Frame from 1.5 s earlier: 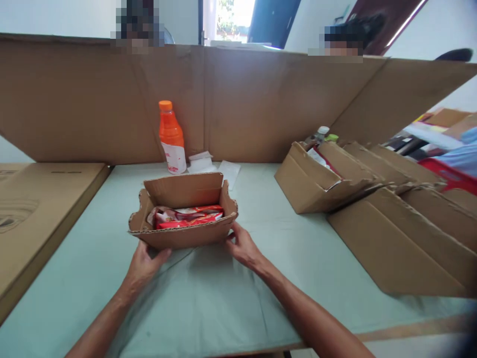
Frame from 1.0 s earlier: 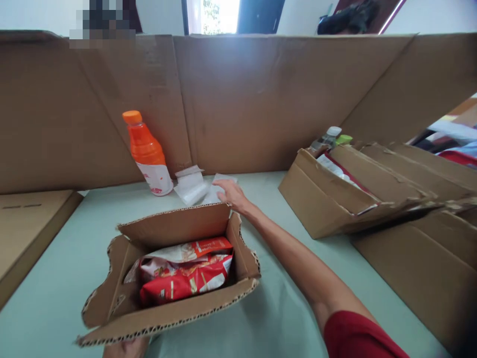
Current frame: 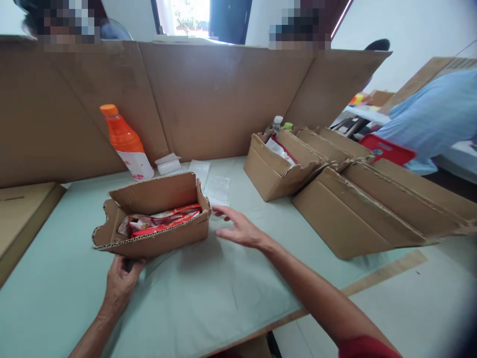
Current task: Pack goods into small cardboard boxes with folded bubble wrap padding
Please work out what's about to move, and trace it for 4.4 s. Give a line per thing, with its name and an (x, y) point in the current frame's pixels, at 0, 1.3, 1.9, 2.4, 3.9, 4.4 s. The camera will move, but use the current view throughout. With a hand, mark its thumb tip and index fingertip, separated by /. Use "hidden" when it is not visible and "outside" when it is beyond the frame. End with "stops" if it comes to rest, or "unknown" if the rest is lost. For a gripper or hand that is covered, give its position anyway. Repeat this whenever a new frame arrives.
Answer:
small cardboard box with red snack packets: (155, 221) (145, 212) stops
bubble wrap strip: (217, 192) (210, 254) (213, 265) (216, 270) (199, 322) (209, 195)
left hand: (143, 257)/(133, 255) (206, 321)/(210, 290) (207, 308)/(204, 280) (209, 309)/(209, 287) (198, 320)/(185, 281) (120, 235)/(126, 223)
right hand: (217, 228)/(210, 209) (220, 308)/(218, 312) (224, 308)/(215, 302) (229, 313)/(220, 302) (210, 328)/(206, 295) (204, 208)/(206, 205)

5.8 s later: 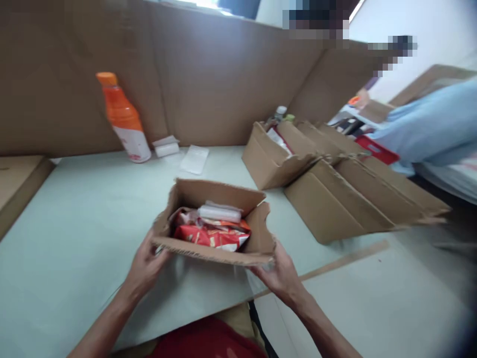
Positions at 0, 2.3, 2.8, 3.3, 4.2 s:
small cardboard box with red snack packets: (215, 227) (311, 208) stops
bubble wrap strip: (220, 212) (331, 206) (359, 196) (270, 242) (382, 237)
left hand: (176, 240)/(171, 221) (254, 265)/(247, 257) (309, 251)/(285, 214) (285, 237)/(258, 218) (401, 250)/(354, 209)
right hand: (250, 262)/(255, 232) (355, 190)/(336, 189) (369, 193)/(360, 194) unknown

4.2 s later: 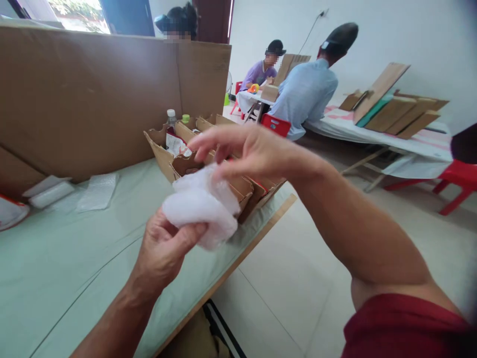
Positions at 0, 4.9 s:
bubble wrap strip: (201, 214) (65, 215)
left hand: (202, 223)/(187, 194) (75, 220)/(52, 210)
right hand: (219, 149)/(209, 140) (183, 149)/(178, 150)

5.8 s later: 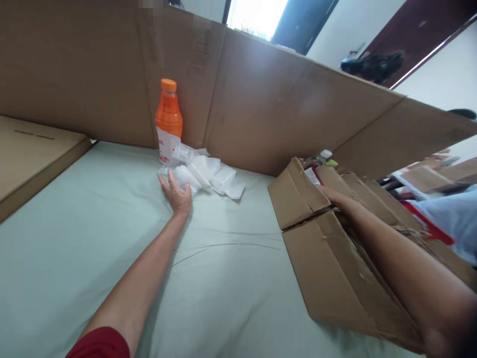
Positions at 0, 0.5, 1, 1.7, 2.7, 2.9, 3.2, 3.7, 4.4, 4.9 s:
small cardboard box with red snack packets: (347, 273) (347, 273) (347, 273) (347, 273) (347, 273) (348, 271) (303, 291) (221, 285) (103, 212) (97, 198)
bubble wrap strip: (183, 179) (183, 180) (181, 180) (176, 177) (176, 185) stops
curled bubble wrap piece: hidden (304, 109) (191, 145) stops
left hand: (186, 186)/(169, 171) (184, 187)/(174, 173) (185, 187)/(174, 173) (182, 183)/(181, 178) (202, 246)/(206, 229) (204, 309)/(214, 283) (180, 328)/(186, 297) (158, 335)/(156, 283) (91, 244)/(76, 225) (96, 235)/(79, 226)

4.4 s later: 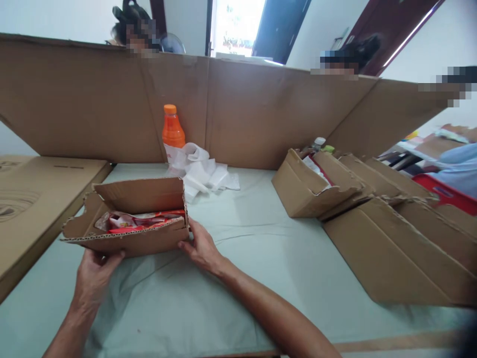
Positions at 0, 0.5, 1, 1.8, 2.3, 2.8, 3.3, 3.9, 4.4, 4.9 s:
small cardboard box with red snack packets: (133, 219) (126, 208) stops
bubble wrap strip: (191, 190) (191, 190) (191, 190) (191, 190) (191, 190) (191, 190) (191, 190) (191, 190) (191, 190) (189, 177)
bubble wrap strip: (198, 178) (199, 177) (213, 237) (216, 262) (217, 261) (221, 242) (222, 231) (222, 231) (223, 249) (224, 249)
bubble wrap strip: (218, 176) (218, 176) (218, 176) (218, 176) (218, 176) (216, 175) (228, 250) (235, 325) (249, 207) (249, 207)
left hand: (127, 245)/(113, 232) (128, 239)/(114, 234) (121, 240)/(108, 237) (197, 279)/(202, 259) (197, 292)/(210, 291) (208, 304)/(219, 287) (202, 284)/(203, 264) (215, 293)/(216, 259) (217, 274)/(227, 260) (212, 261)/(220, 251)
right hand: (181, 244)/(182, 216) (204, 194)/(202, 188) (233, 240)/(230, 232) (232, 277)/(223, 274) (227, 227)/(225, 227) (218, 181)/(219, 174) (246, 239)/(248, 242) (262, 267)/(255, 266) (254, 198)/(257, 198) (197, 183)/(196, 184)

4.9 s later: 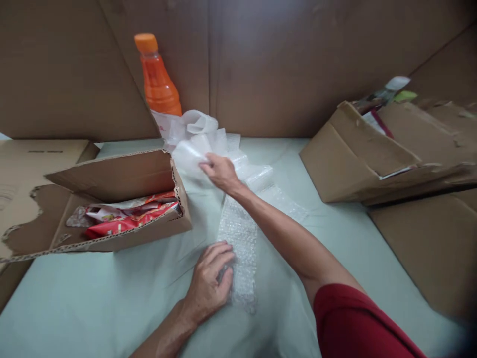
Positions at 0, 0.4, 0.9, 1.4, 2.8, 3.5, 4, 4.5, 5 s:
bubble wrap strip: (190, 159) (225, 267) (214, 300) (220, 283) (226, 163) (298, 162) (290, 244) (254, 279) (250, 287)
bubble wrap strip: (238, 249) (237, 222) (237, 222) (237, 222) (235, 248) (227, 208) (254, 154) (303, 147) (228, 197)
left hand: (224, 267)/(234, 255) (211, 272)/(196, 231) (210, 282)/(204, 274) (211, 250)/(210, 238) (225, 302)/(230, 285) (221, 221)/(217, 223) (233, 154)/(234, 153) (230, 319)/(241, 314) (246, 309)/(241, 277)
right hand: (201, 167)/(200, 168) (253, 253)/(247, 266) (256, 299)/(255, 320) (267, 225)/(261, 213) (262, 173)/(257, 172) (324, 182)/(311, 179) (313, 294)/(300, 290) (311, 128)/(304, 131) (266, 332)/(249, 277)

